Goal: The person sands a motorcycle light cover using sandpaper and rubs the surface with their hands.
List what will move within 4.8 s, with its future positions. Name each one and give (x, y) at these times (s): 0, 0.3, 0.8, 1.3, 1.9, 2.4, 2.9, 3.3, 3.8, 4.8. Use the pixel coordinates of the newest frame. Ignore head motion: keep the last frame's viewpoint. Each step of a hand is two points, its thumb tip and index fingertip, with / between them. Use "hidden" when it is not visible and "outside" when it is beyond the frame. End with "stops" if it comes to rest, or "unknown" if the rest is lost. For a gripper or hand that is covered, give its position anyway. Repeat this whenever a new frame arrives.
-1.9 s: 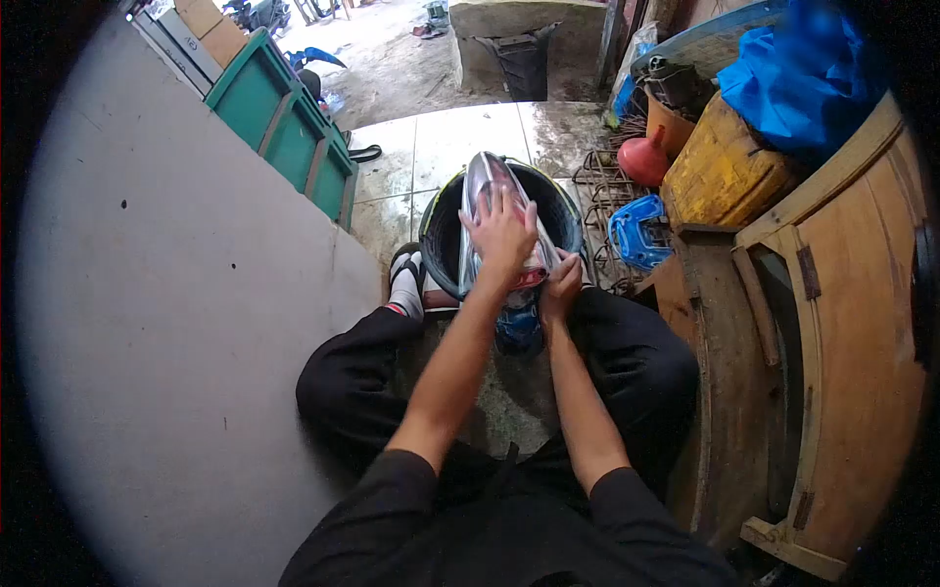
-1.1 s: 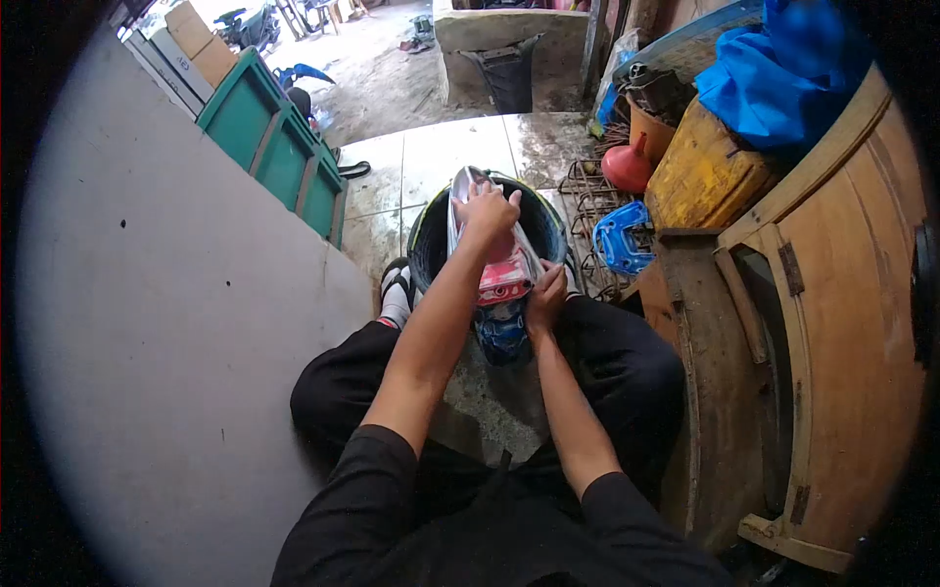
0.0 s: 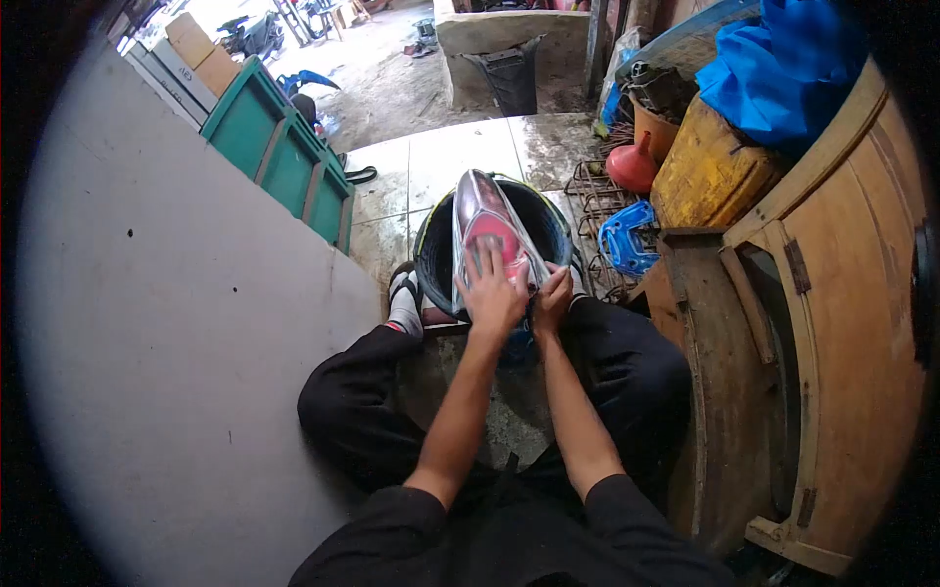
small gray sandpaper piece: (489, 242) (466, 220) (457, 253) (463, 220) (458, 224) (475, 186) (495, 230) (485, 217) (484, 242) (475, 266)
left hand: (522, 265)/(491, 239) (501, 233)/(473, 215) (499, 266)/(465, 249) (501, 233)/(468, 214) (498, 237)/(464, 218) (513, 195)/(484, 179) (528, 253)/(512, 223) (524, 241)/(498, 214) (510, 262)/(487, 238) (514, 283)/(479, 262)

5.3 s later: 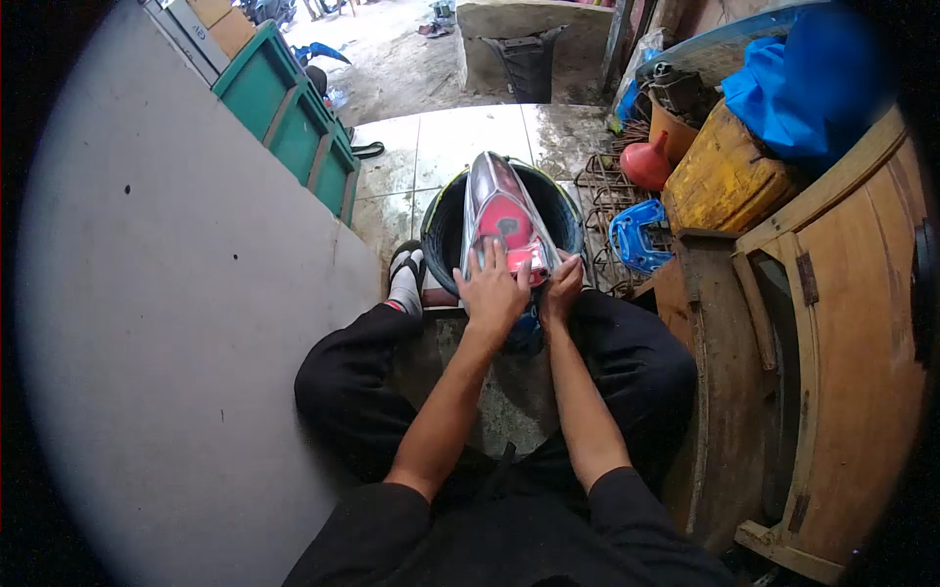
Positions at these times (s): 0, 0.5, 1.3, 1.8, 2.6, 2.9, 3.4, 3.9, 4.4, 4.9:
small gray sandpaper piece: (486, 247) (487, 235) (490, 249) (490, 224) hidden hidden hidden (484, 182) (509, 231) (507, 235)
left hand: (527, 265)/(493, 238) (531, 253)/(493, 228) (537, 267)/(503, 237) (496, 240)/(488, 226) (482, 231)/(488, 236) (483, 230)/(490, 234) (469, 224)/(476, 228) (479, 193)/(476, 189) (537, 261)/(514, 235) (541, 270)/(527, 238)
right hand: (571, 255)/(560, 251) (571, 254)/(560, 252) (572, 257)/(560, 254) (572, 258)/(560, 255) (574, 258)/(561, 255) (574, 257)/(561, 254) (575, 259)/(561, 255) (574, 258)/(561, 254) (558, 264)/(559, 258) (550, 264)/(560, 257)

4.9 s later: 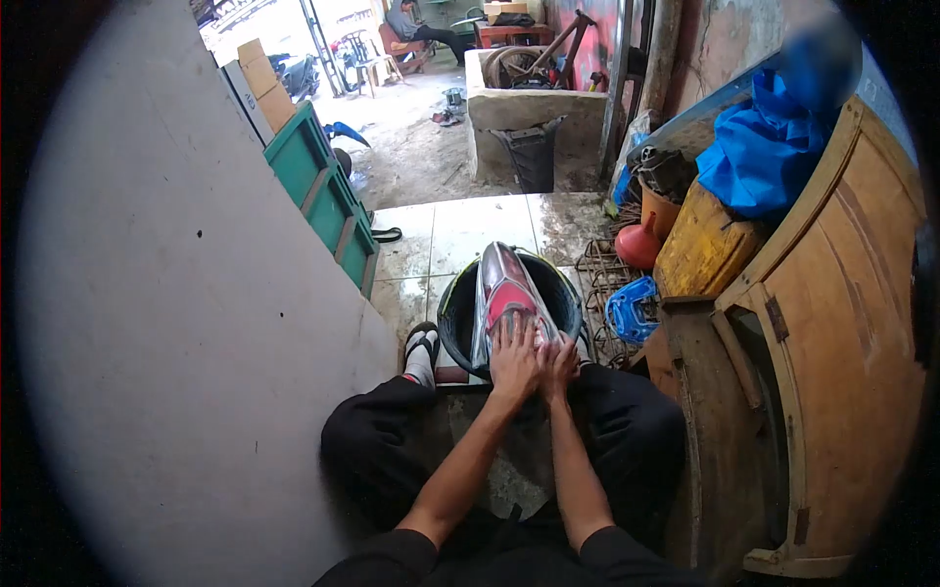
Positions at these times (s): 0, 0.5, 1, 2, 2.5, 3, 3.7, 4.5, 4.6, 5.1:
small gray sandpaper piece: (514, 316) (511, 313) (512, 319) (515, 340) (515, 339) (524, 328) (527, 338) (523, 335) (520, 332) (513, 323)
left hand: (544, 345)/(531, 318) (538, 333)/(525, 310) (541, 341)/(525, 319) (547, 363)/(531, 339) (551, 367)/(536, 335) (551, 352)/(541, 326) (559, 355)/(548, 338) (550, 350)/(543, 333) (546, 353)/(540, 337) (538, 343)/(523, 319)

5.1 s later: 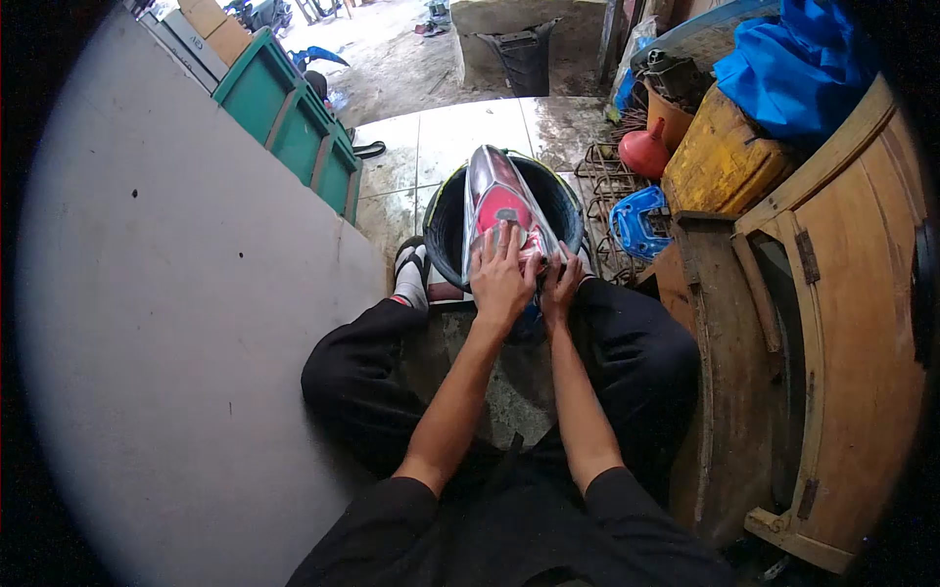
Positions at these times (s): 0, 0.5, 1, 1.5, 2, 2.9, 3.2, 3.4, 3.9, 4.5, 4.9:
small gray sandpaper piece: (505, 233) (494, 234) (501, 260) (485, 258) (475, 245) (476, 249) (475, 240) (484, 258) (488, 253) (479, 248) (491, 253)
left hand: (534, 257)/(516, 229) (520, 251)/(501, 226) (508, 266)/(495, 251) (486, 269)/(481, 258) (483, 254)/(480, 256) (481, 260)/(480, 262) (479, 253)/(477, 259) (485, 268)/(483, 273) (496, 264)/(490, 258) (481, 257)/(475, 253) (501, 262)/(493, 254)

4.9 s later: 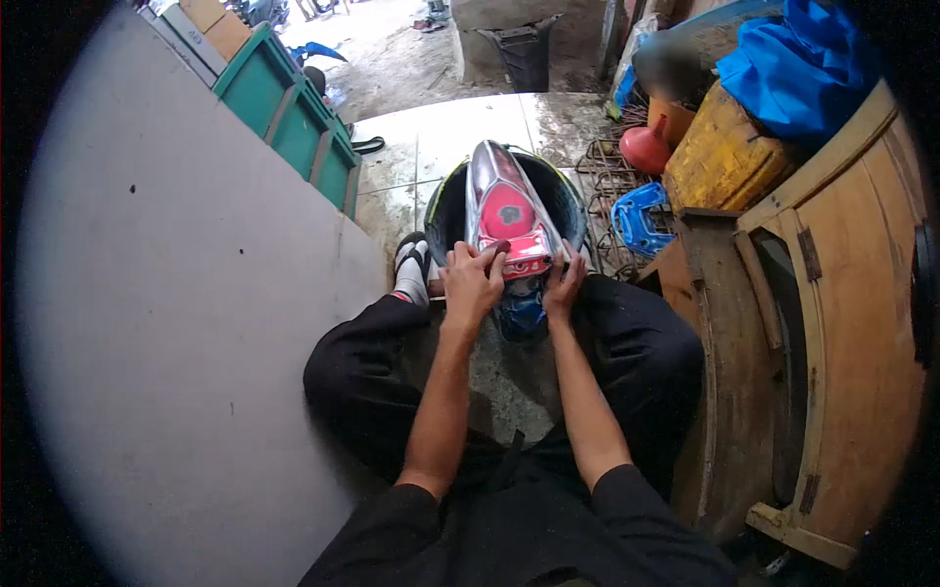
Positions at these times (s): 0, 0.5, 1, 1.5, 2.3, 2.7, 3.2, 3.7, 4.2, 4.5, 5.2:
left hand: (504, 258)/(497, 250) (507, 260)/(502, 240) (502, 249)/(497, 240) (487, 250)/(483, 242) (494, 258)/(492, 244) (490, 252)/(491, 240) (500, 258)/(497, 253) (494, 250)/(490, 240) (513, 257)/(512, 256) (499, 251)/(499, 251) (515, 264)/(514, 250)
right hand: (561, 253)/(566, 242) (558, 252)/(565, 242) (558, 253)/(565, 243) (559, 251)/(565, 241) (539, 209)/(544, 195) (528, 220)/(544, 214) (526, 218)/(522, 208) (531, 221)/(522, 215) (533, 227)/(524, 222) (532, 229)/(525, 223) (529, 228)/(523, 213)

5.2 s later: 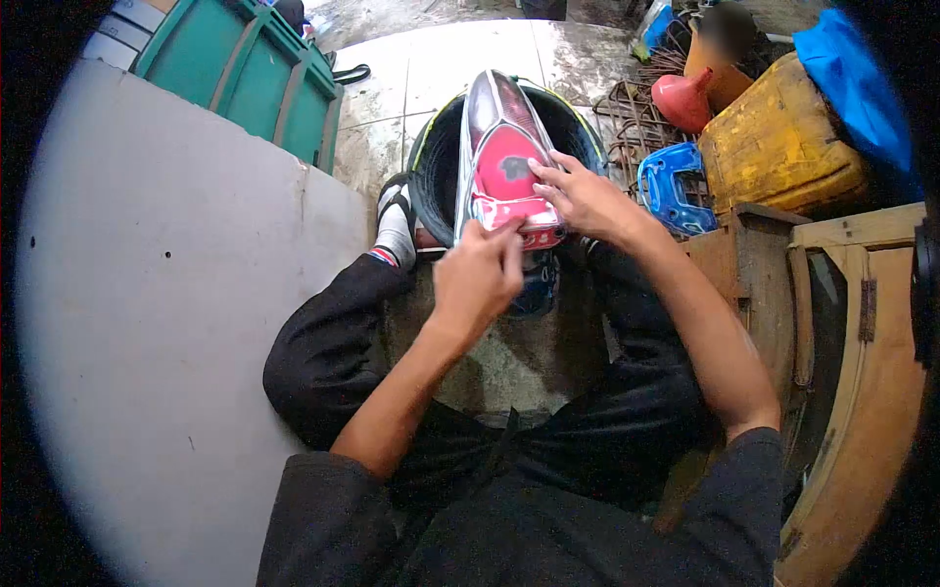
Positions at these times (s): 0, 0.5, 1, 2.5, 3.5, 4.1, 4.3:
small gray sandpaper piece: (513, 225) (502, 220) (493, 217) (480, 214) (523, 212) (533, 208) (549, 221)
left hand: (519, 242)/(518, 220) (507, 238)/(506, 220) (508, 242)/(508, 224) (497, 230)/(492, 210) (532, 231)/(535, 214) (534, 227)/(531, 208) (555, 243)/(561, 218)
right hand: (540, 190)/(532, 168) (543, 195)/(535, 184) (544, 194)/(538, 179) (552, 198)/(537, 169) (554, 194)/(539, 166) (544, 176)/(547, 182) (546, 178)/(539, 171)

